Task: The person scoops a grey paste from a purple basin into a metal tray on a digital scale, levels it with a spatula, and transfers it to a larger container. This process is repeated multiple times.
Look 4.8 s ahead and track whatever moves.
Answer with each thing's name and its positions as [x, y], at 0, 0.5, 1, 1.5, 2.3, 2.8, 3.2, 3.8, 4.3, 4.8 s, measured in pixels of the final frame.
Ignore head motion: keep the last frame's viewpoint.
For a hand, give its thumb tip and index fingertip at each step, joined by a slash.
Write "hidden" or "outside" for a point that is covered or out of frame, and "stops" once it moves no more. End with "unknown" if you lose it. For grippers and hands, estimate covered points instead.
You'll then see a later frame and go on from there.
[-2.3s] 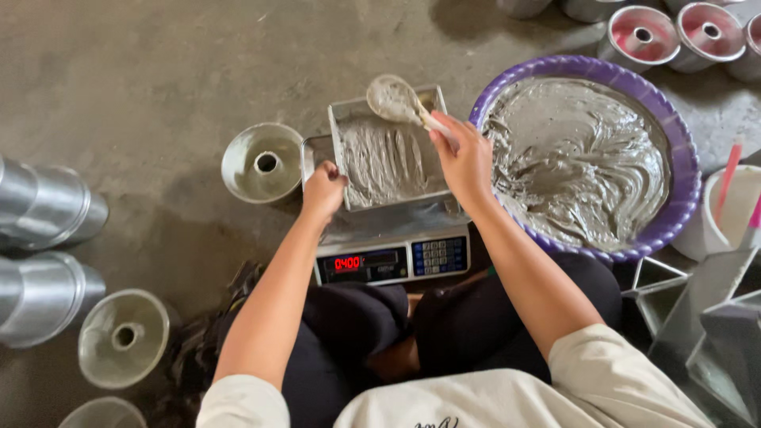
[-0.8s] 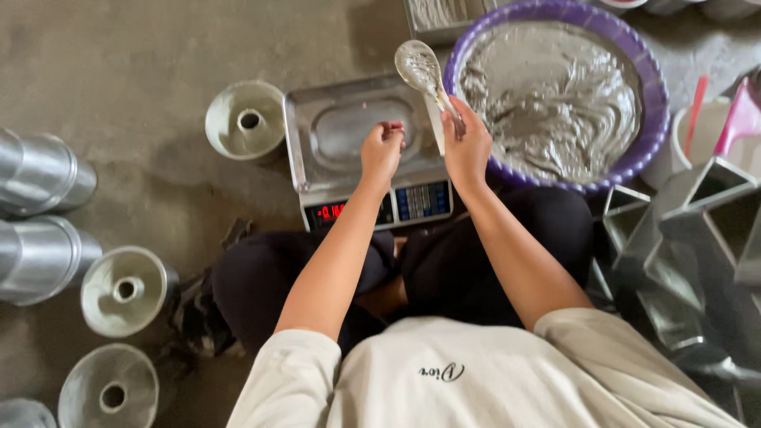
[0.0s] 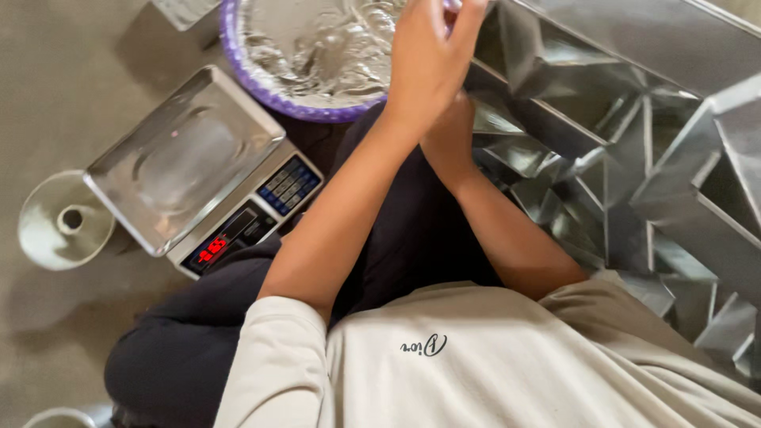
batter-coated plastic spoon: [342, 84] [455, 94] [401, 65] [239, 91] [254, 50] [252, 66] [256, 79] [267, 80] [281, 46] [308, 85]
greased square metal pan: [618, 42] [445, 87] [287, 128] [132, 168] [161, 159] stops
right hand: [410, 89]/[419, 79] [446, 95]/[457, 63] [402, 85]/[408, 52] [252, 112]/[245, 87] [277, 89]/[278, 69] [269, 95]/[266, 71] [266, 97]/[263, 76] [278, 99]/[275, 77] [311, 80]/[309, 76] [342, 66]/[326, 74]

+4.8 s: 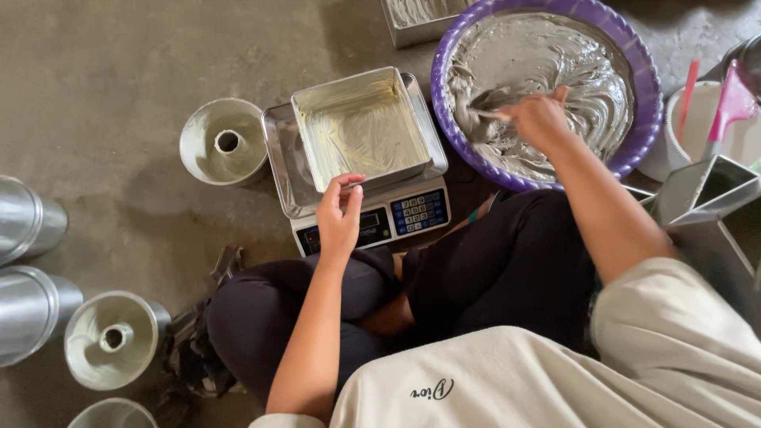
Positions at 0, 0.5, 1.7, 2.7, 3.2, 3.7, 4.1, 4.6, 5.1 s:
batter-coated plastic spoon: [485, 114] [495, 130] [372, 124] [502, 139] [525, 104] [392, 105] [470, 73] [510, 97] [494, 126]
left hand: [359, 188]/[359, 178] [358, 185]/[360, 176] [350, 183]/[351, 175] [380, 189]/[382, 181] [379, 192]/[380, 182] [360, 188]/[363, 180] [353, 191]/[356, 184] [373, 194]/[375, 187] [374, 193]/[377, 187]
right hand: [528, 114]/[507, 113] [520, 137]/[521, 137] [405, 146]/[398, 130] [526, 146]/[526, 142] [530, 107]/[528, 99] [434, 130]/[425, 137] [474, 92]/[471, 81] [548, 116]/[533, 109] [526, 127]/[524, 129]

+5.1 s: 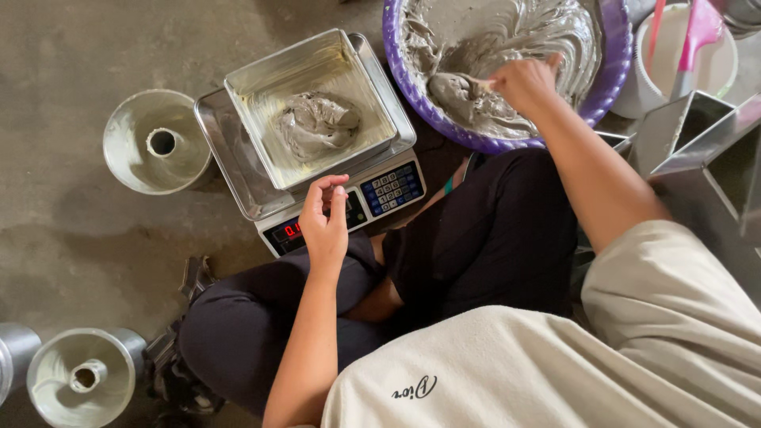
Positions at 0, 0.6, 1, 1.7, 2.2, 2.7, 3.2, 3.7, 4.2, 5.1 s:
batter-coated plastic spoon: [461, 87] [471, 19] [339, 101] [472, 109] [457, 97] [461, 16] [317, 63] [487, 75] [475, 112] [321, 102]
left hand: [341, 188]/[343, 180] [344, 189]/[346, 181] [334, 188]/[336, 180] [367, 178]/[371, 173] [421, 156]/[423, 149] [359, 170]/[361, 164] [326, 182]/[324, 173] [394, 185]/[393, 177] [416, 177]/[416, 170] [300, 169]/[300, 162]
right hand: [496, 84]/[493, 86] [481, 51]/[479, 41] [392, 105]/[387, 82] [512, 94]/[503, 94] [482, 107]/[484, 109] [466, 48]/[466, 22] [347, 93]/[334, 88] [511, 69]/[504, 57] [506, 110]/[500, 109] [364, 122]/[357, 104]

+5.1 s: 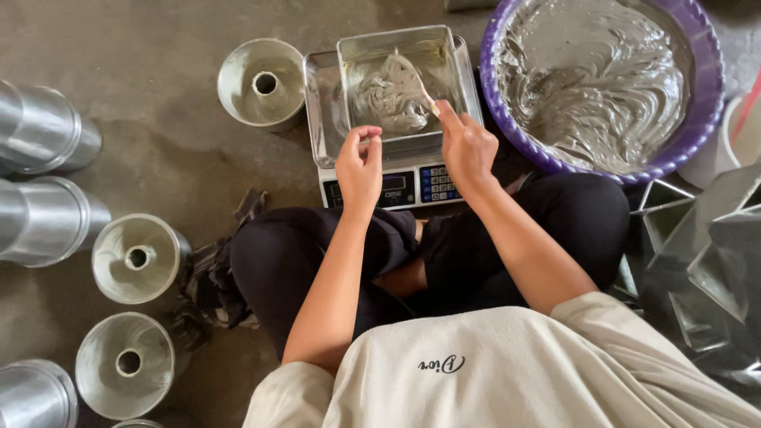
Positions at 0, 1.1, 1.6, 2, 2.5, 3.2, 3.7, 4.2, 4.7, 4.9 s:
batter-coated plastic spoon: [410, 83] [538, 112] [544, 115] [580, 61] [414, 79] [526, 41] [526, 50] [569, 48] [516, 81] [521, 30]
left hand: [377, 137]/[378, 131] [461, 172]/[461, 167] [462, 172]/[463, 167] [462, 173]/[462, 167] [422, 175]/[421, 168] [432, 181]/[432, 175] [433, 186]/[434, 179] [443, 188]/[442, 181] [447, 182]/[448, 176] [444, 181]/[445, 175]
right hand: [444, 111]/[442, 93] [586, 110]/[571, 114] [564, 124]/[565, 122] [579, 91]/[573, 84] [445, 102]/[443, 89] [531, 56]/[517, 44] [532, 75]/[518, 66] [575, 82]/[570, 72] [543, 98]/[538, 98] [532, 76]/[523, 70]

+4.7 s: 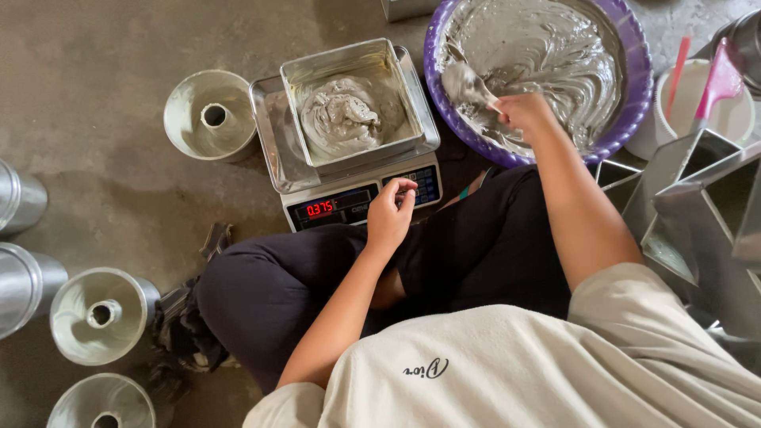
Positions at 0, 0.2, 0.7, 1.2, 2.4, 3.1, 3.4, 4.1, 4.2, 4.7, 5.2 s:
batter-coated plastic spoon: [471, 88] [467, 41] [373, 59] [460, 62] [377, 77] [543, 92] [522, 76] [367, 120] [354, 139] [353, 140] [347, 132]
left hand: [414, 192]/[414, 185] [411, 191]/[411, 185] [383, 192]/[384, 186] [405, 197]/[405, 189] [395, 197]/[395, 190] [448, 193]/[448, 187] [438, 191]/[438, 185] [361, 184]/[361, 179] [356, 183]/[356, 178] [324, 181]/[325, 176] [320, 185]/[321, 180]
right hand: [497, 102]/[493, 103] [483, 84]/[474, 78] [400, 94]/[389, 91] [477, 92]/[465, 86] [415, 103]/[407, 102] [546, 99]/[550, 97] [528, 86]/[530, 78] [394, 126]/[394, 122] [381, 136]/[380, 132] [378, 136]/[373, 128] [374, 133]/[367, 125]

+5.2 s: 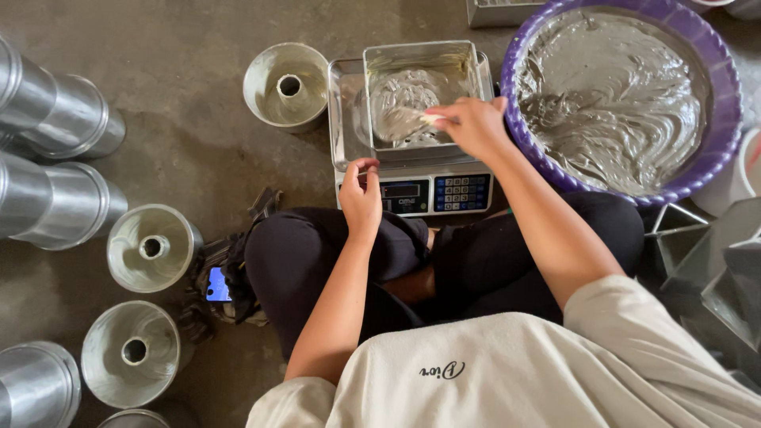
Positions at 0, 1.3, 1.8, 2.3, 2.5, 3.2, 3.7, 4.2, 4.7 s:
batter-coated plastic spoon: [408, 121] [440, 98] [463, 94] [424, 83] [411, 131] [404, 79] [405, 94] [398, 102] [424, 126]
left hand: [374, 168]/[375, 163] [431, 154]/[431, 149] [439, 144]/[440, 139] [410, 146]/[411, 141] [388, 143]/[389, 137] [402, 142]/[402, 136] [392, 143]/[394, 136] [405, 152]/[406, 147] [432, 160]/[432, 153]
right hand: [434, 127]/[428, 118] [461, 101]/[457, 89] [488, 108]/[483, 98] [455, 97]/[451, 95] [439, 130]/[434, 122] [430, 86]/[428, 80] [426, 108]/[423, 100] [432, 103]/[420, 93] [455, 124]/[445, 115]

